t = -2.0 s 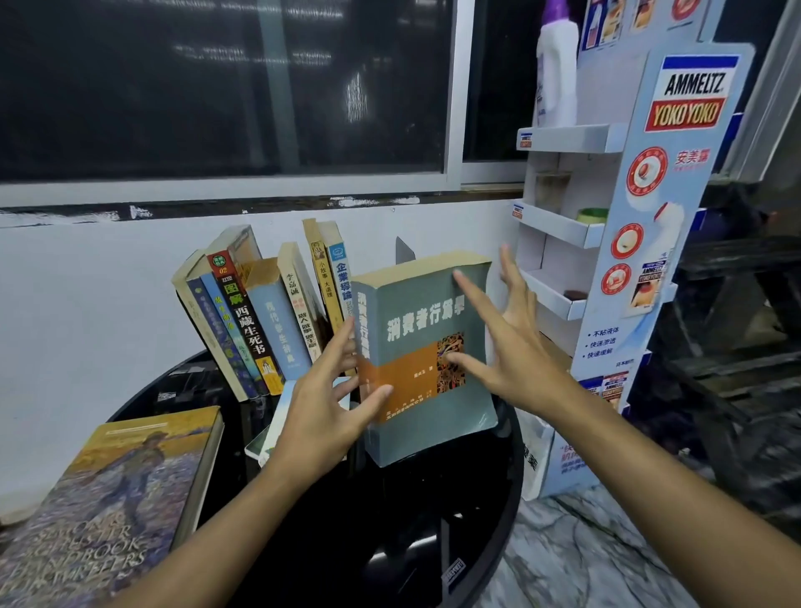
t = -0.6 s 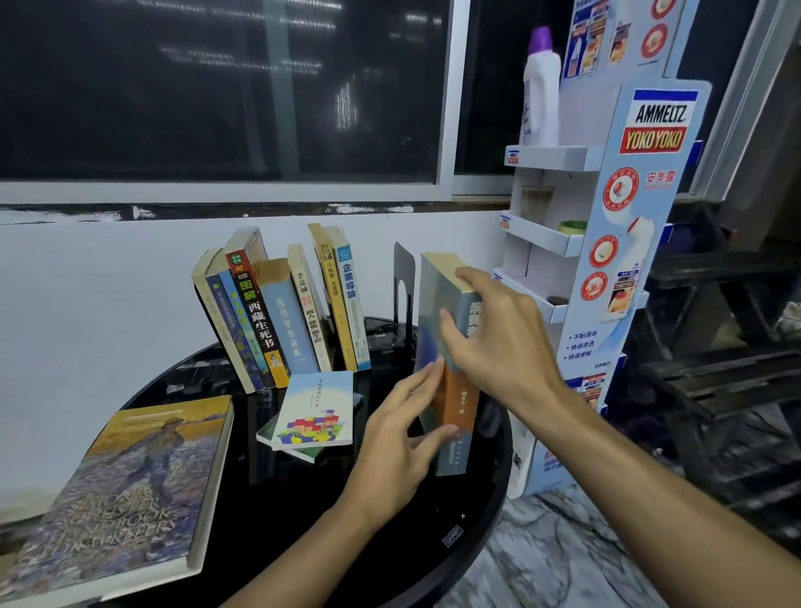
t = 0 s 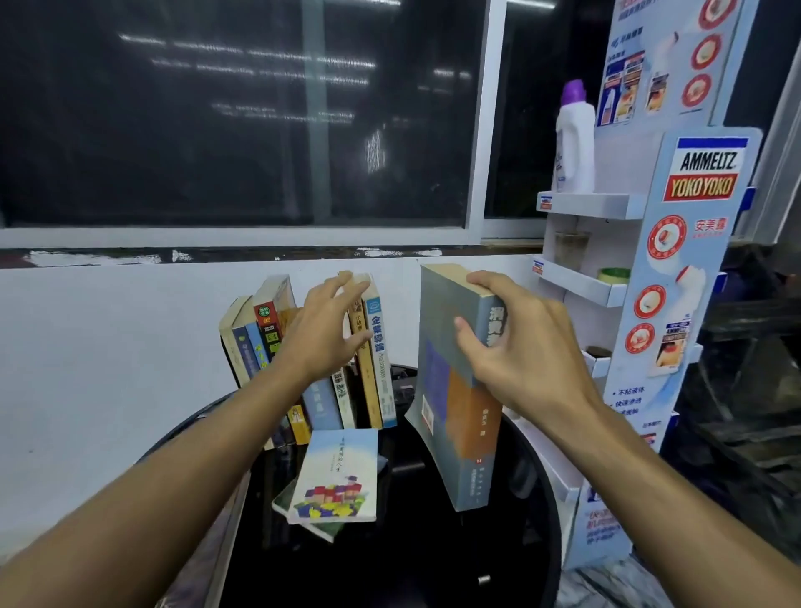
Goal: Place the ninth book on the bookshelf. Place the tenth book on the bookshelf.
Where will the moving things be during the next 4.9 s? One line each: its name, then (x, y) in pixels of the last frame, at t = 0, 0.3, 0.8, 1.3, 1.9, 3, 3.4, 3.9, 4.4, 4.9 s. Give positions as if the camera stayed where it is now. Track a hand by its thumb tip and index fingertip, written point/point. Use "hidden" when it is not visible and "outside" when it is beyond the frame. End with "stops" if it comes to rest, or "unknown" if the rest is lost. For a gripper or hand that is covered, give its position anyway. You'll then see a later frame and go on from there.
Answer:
thick gray and orange book: (458, 382) (442, 372) (418, 350) (400, 333) (399, 348) (398, 352) stops
yellow and purple hardcover writers' handbook: (206, 558) (206, 558) (206, 558) (206, 558) (206, 558) (206, 558) (206, 558) (206, 558) (206, 558) outside
left hand: (373, 329)/(363, 274) (371, 327)/(371, 288) (375, 322)/(367, 296) (372, 323)/(367, 301) (375, 321)/(370, 296) (374, 322)/(370, 297) (372, 318)/(369, 296) (301, 374)/(305, 324) (143, 535)/(150, 473) (114, 568)/(130, 504)
right hand: (457, 315)/(468, 270) (432, 305)/(443, 269) (407, 291)/(421, 256) (391, 298)/(407, 265) (387, 312)/(401, 283) (394, 333)/(386, 285) (393, 333)/(385, 286) (331, 364)/(341, 310) (196, 542)/(223, 479) (155, 567)/(203, 489)

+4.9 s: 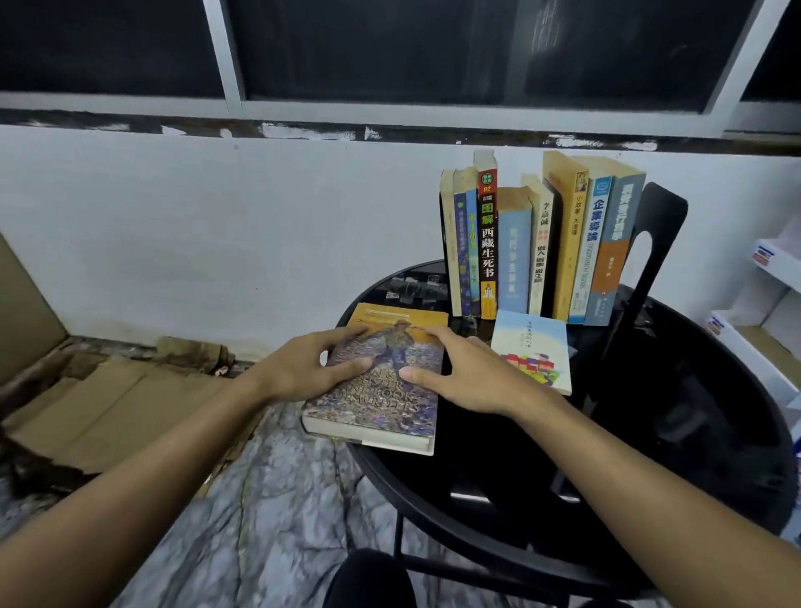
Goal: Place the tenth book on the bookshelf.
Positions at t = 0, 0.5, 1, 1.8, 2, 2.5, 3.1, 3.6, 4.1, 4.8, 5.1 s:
yellow and purple hardcover writers' handbook: (380, 376) (379, 370) (383, 315) (384, 316) (381, 323) (417, 347) (443, 341) (571, 280) (737, 318) (740, 318) (716, 275)
left hand: (371, 361)/(369, 324) (366, 358)/(353, 312) (346, 335)/(334, 266) (342, 349)/(330, 305) (345, 361)/(318, 295) (399, 407)/(383, 326) (453, 417)/(429, 350) (516, 323)/(495, 266) (618, 194)/(619, 148) (625, 208)/(627, 170) (617, 207)/(618, 174)
right hand: (400, 369)/(420, 327) (398, 369)/(422, 311) (406, 337)/(413, 248) (371, 344)/(400, 236) (355, 356)/(394, 226) (415, 342)/(419, 243) (429, 310)/(444, 251) (590, 220)/(617, 145) (777, 254)/outside (769, 256)/(798, 212) (733, 205)/(751, 166)

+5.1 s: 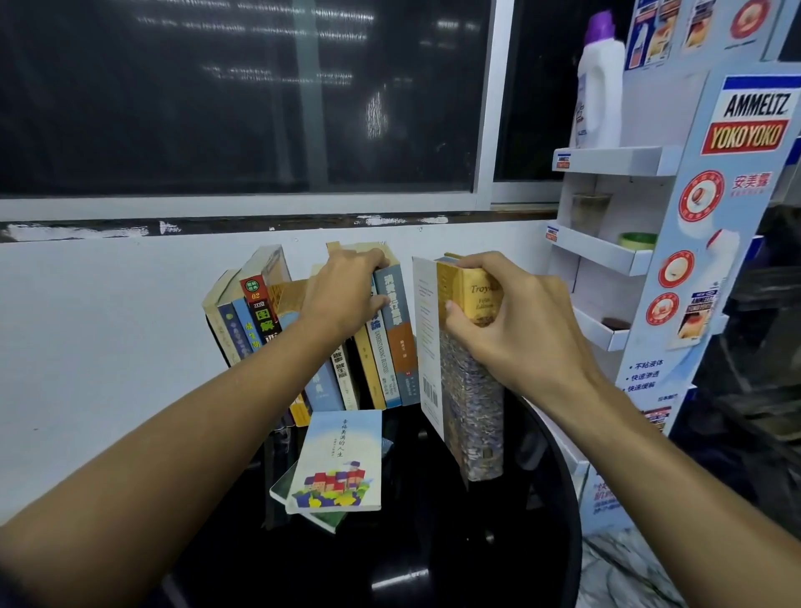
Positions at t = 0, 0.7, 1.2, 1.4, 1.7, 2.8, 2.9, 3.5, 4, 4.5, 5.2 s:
yellow and purple hardcover writers' handbook: (461, 364) (431, 303) (423, 304) (422, 315) (422, 322) (423, 329) (422, 329) (423, 328) (405, 331) stops
tall yellow paperback: (368, 353) (368, 353) (368, 353) (368, 353) (368, 353) (368, 353) (368, 353) (368, 353) (368, 353) (368, 353) (349, 329)
left hand: (390, 296)/(385, 265) (386, 295)/(381, 266) (387, 295)/(381, 263) (387, 296)/(381, 261) (388, 295)/(382, 261) (392, 294)/(385, 262) (392, 294)/(386, 261) (393, 291)/(388, 258) (337, 299)/(335, 247) (329, 313)/(319, 279) (319, 311)/(306, 283)
right hand: (447, 303)/(452, 267) (421, 244)/(432, 217) (415, 269)/(430, 231) (415, 286)/(427, 251) (414, 291)/(425, 258) (421, 318)/(409, 268) (419, 317)/(408, 267) (421, 317)/(408, 268) (376, 283)/(375, 221) (331, 296)/(333, 255) (344, 292)/(348, 278)

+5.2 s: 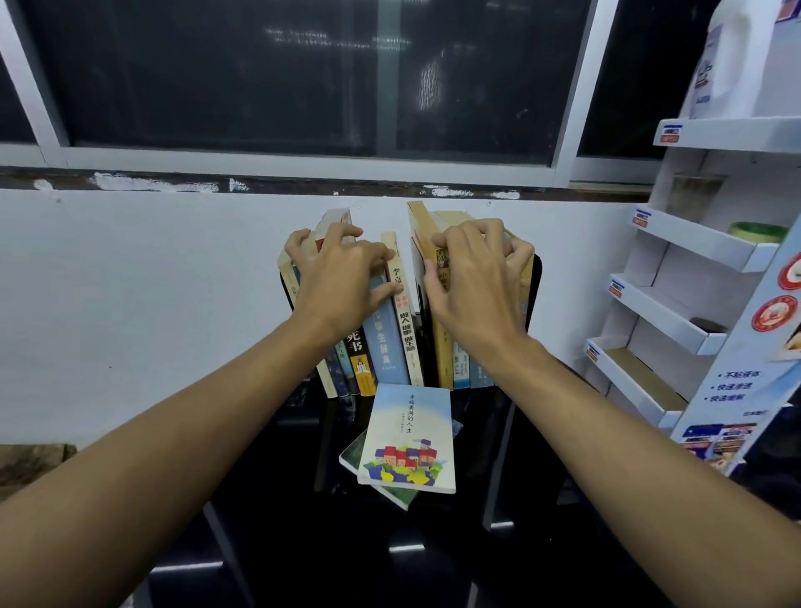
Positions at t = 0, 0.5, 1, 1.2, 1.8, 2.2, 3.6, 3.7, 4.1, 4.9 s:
tall yellow paperback: (434, 301) (435, 299) (456, 273) (469, 256) (469, 244) (435, 256) (408, 275) (409, 272) (410, 258) (414, 237)
right hand: (434, 260)/(439, 246) (428, 267)/(438, 248) (461, 221)/(484, 198) (483, 203)/(514, 172) (496, 173)/(544, 134) (452, 167)/(488, 121) (406, 226)/(416, 202) (412, 222)/(426, 194) (411, 204)/(431, 176) (423, 168)/(449, 142)

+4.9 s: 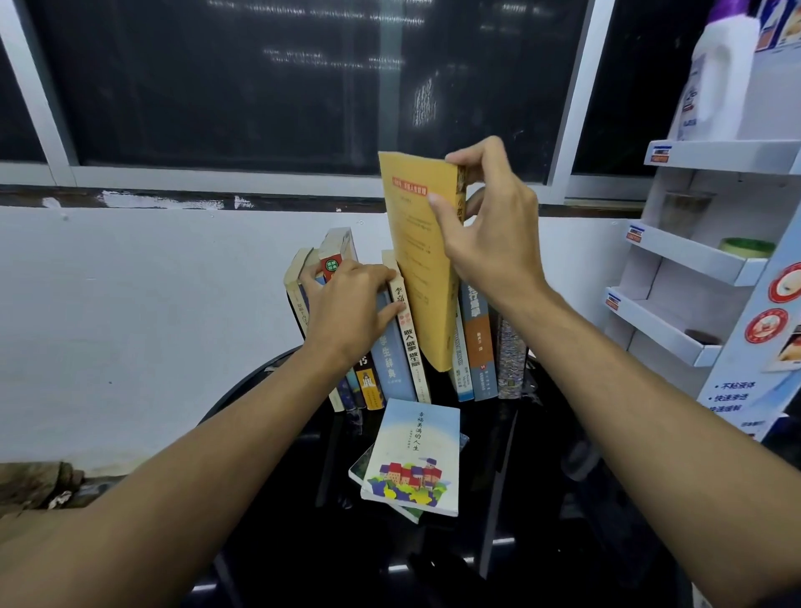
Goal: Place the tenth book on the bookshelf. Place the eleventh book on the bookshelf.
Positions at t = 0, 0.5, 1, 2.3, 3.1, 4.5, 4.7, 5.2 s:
tall yellow paperback: (424, 257) (418, 288) (420, 303) (424, 318) (447, 307) stops
small white and blue book with colorful houses: (414, 456) (414, 456) (414, 456) (414, 456) (414, 456) (497, 391) (572, 373) (610, 363)
left hand: (403, 298)/(392, 267) (405, 297)/(393, 268) (406, 294)/(396, 266) (412, 295)/(400, 264) (413, 365)/(414, 325) (478, 415)/(475, 342) (518, 363)/(522, 298) (518, 290)/(526, 258)
right hand: (432, 192)/(456, 167) (420, 249)/(432, 231) (412, 276)/(421, 254) (417, 284)/(410, 235) (448, 378)/(442, 324) (527, 370)/(539, 320) (587, 350)/(603, 297) (626, 344)/(643, 293)

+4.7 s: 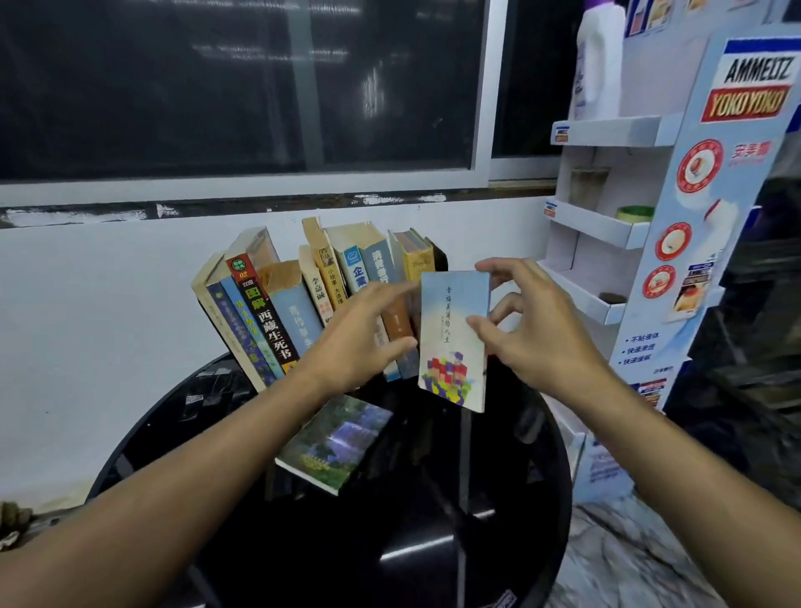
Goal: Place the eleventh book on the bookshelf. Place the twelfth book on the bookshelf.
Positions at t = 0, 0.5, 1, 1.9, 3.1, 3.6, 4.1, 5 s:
small white and blue book with colorful houses: (453, 340) (486, 327) (452, 288) (435, 270) (432, 320) stops
left hand: (417, 337)/(416, 278) (421, 272)/(428, 241) (396, 276)/(409, 253) (395, 275)/(406, 256) (394, 268)/(403, 248) (400, 267)/(411, 248) (389, 291)/(399, 264) (342, 466)/(329, 411)
right hand: (469, 318)/(478, 269) (502, 309)/(511, 263) (464, 277)/(463, 234) (441, 270)/(451, 242) (440, 314)/(428, 286) (447, 318)/(431, 282) (442, 332)/(433, 290) (351, 462)/(376, 397)

